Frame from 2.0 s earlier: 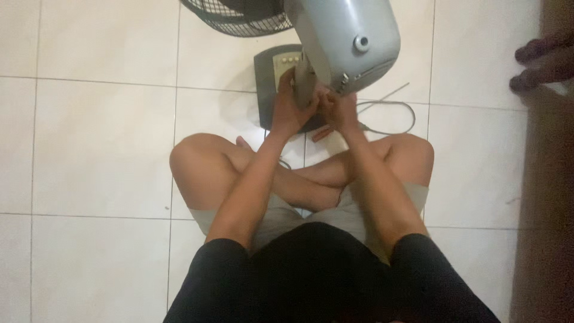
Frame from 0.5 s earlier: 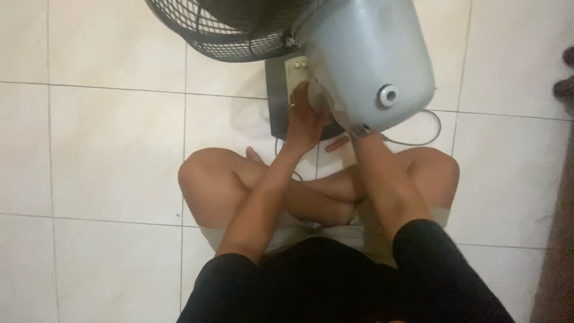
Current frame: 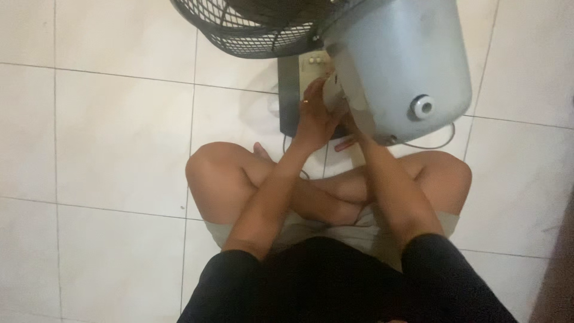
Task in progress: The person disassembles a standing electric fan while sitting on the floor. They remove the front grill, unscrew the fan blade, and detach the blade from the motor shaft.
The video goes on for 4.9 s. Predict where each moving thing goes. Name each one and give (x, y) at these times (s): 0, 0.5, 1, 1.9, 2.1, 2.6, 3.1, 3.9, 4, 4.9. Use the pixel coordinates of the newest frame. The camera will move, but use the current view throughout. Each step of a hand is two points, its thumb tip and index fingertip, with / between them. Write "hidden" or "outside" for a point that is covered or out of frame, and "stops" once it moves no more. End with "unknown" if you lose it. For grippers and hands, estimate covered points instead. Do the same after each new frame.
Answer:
grey electric fan with black wire grill: (336, 49) (338, 42) (336, 29) (322, 12) (341, 12) (341, 26) (340, 25) (346, 20) (345, 17) (332, 10)
pink cloth: hidden (335, 108) (337, 104) (396, 97) (380, 124) (350, 129) (399, 151) (402, 129) stops
left hand: (343, 106)/(322, 76) (319, 92)/(328, 72) (316, 92)/(326, 75) (329, 102)/(339, 84) (319, 99)/(331, 81) (341, 111)/(328, 80) (322, 96)/(327, 77) (333, 96)/(328, 71) (336, 99)/(325, 71) (326, 85)/(317, 63)
right hand: (341, 99)/(345, 82) (341, 117)/(342, 102) (328, 113)/(332, 101) (337, 138)/(350, 107) (342, 144)/(345, 134) (348, 151)/(346, 146) (332, 131)/(359, 112) (334, 63)/(357, 55) (336, 61)/(362, 47) (347, 48)/(356, 46)

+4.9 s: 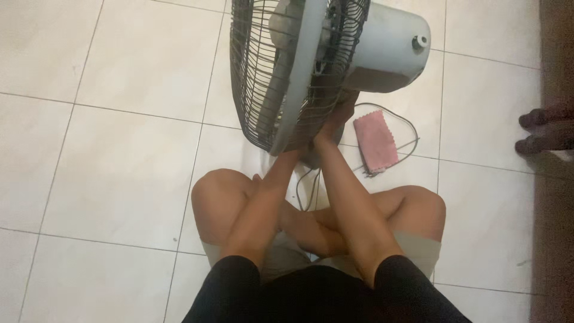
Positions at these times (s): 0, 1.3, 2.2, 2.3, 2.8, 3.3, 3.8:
grey electric fan with black wire grill: (318, 72) (309, 59) (344, 85) (341, 87) (321, 76) stops
long screwdriver with red handle: (373, 161) (373, 161) (373, 161) (373, 161) (371, 158) (368, 159) (362, 149)
left hand: (316, 122)/(309, 107) (257, 127)/(256, 116) (376, 39)/(387, 0) (370, 46)/(373, 6) (313, 208)/(315, 209) (259, 151)/(259, 140) (299, 167)/(291, 158)
right hand: (333, 89)/(338, 89) (317, 111)/(319, 99) (365, 173)/(373, 172) (362, 168)/(370, 172) (325, 173)/(339, 176) (337, 166)/(326, 178) (329, 151)/(325, 159)

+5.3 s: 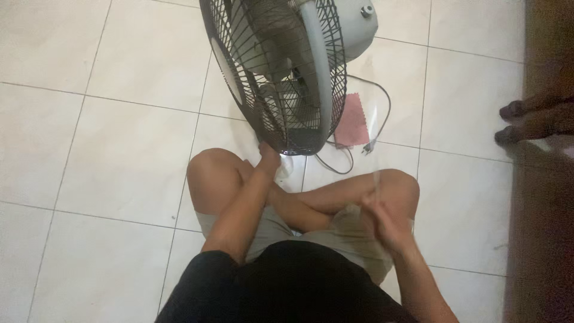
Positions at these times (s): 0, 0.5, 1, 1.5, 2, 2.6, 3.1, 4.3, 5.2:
grey electric fan with black wire grill: (296, 67) (299, 68) (294, 64) (326, 66) (320, 96) (306, 105) (306, 108) stops
long screwdriver with red handle: (377, 175) (402, 56) (385, 34) hidden hidden hidden hidden (405, 187) (405, 174)
left hand: (270, 132)/(274, 135) (270, 123)/(282, 116) (269, 119)/(279, 117) (232, 112)/(217, 128) (199, 72)/(171, 83) (195, 80)/(168, 87) (193, 79)/(169, 80) (373, 145)/(374, 152) (383, 143)/(389, 134)
right hand: (367, 197)/(365, 198) (348, 77)/(356, 69) (302, 97)/(303, 90) (316, 86)/(322, 81) (291, 102)/(298, 98) (274, 115)/(271, 116) (275, 141)/(276, 152) (409, 225)/(401, 219) (412, 210)/(404, 217)

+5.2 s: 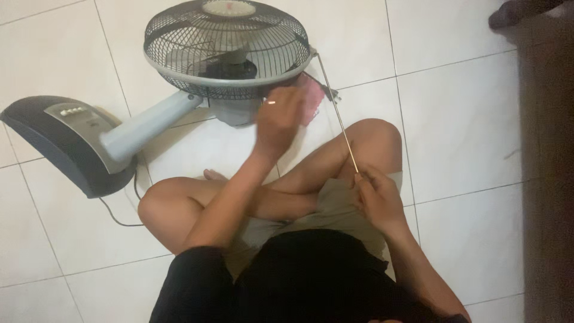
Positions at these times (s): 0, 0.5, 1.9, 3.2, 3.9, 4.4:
long screwdriver with red handle: (343, 130) (336, 129) (332, 125) (331, 122) (323, 120) (328, 115)
left hand: (302, 102)/(303, 89) (297, 77)/(297, 66) (297, 78)/(297, 72) (294, 76)/(295, 74) (293, 82)/(292, 77) (314, 108)/(317, 105)
right hand: (358, 175)/(352, 184) (349, 172)/(338, 178) (342, 161)/(348, 159) (342, 149)/(344, 132) (337, 166)/(334, 165) (341, 155)/(347, 138)

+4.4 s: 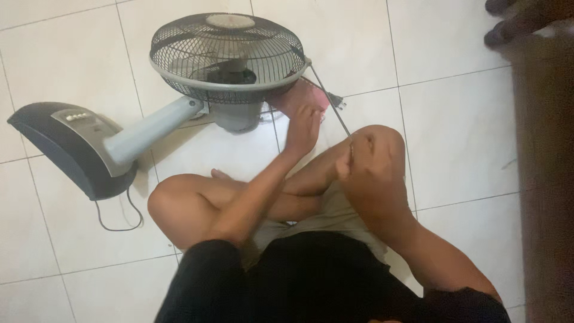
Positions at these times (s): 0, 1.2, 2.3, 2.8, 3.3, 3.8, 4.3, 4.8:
long screwdriver with red handle: (337, 115) (323, 108) (311, 102) (316, 108) stops
left hand: (318, 113)/(321, 111) (307, 62)/(307, 61) stops
right hand: (348, 153)/(355, 137) (336, 142)/(346, 139) (321, 147)/(322, 132) (331, 151)/(333, 131) (323, 151)/(325, 143) (327, 164)/(324, 149) (325, 154)/(326, 137) (333, 153)/(330, 136)

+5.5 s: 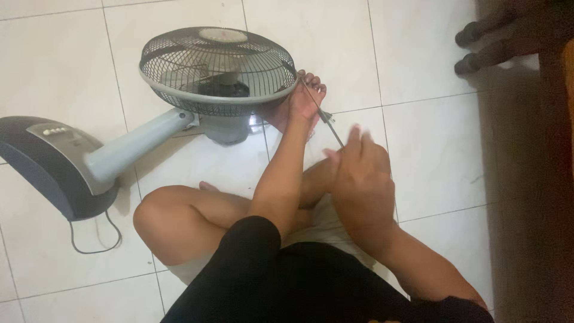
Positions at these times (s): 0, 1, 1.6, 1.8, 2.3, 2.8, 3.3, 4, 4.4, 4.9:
long screwdriver with red handle: (330, 126) (335, 123) (336, 126) (339, 127) (343, 128) (341, 129) (342, 126) stops
right hand: (334, 154)/(347, 136) (344, 151)/(359, 141) (349, 153)/(354, 151) (351, 156)/(356, 146) (357, 154)/(362, 140) (348, 158)/(356, 140) (347, 152)/(363, 136) (352, 153)/(356, 135) (357, 152)/(358, 142) (359, 153)/(363, 140)

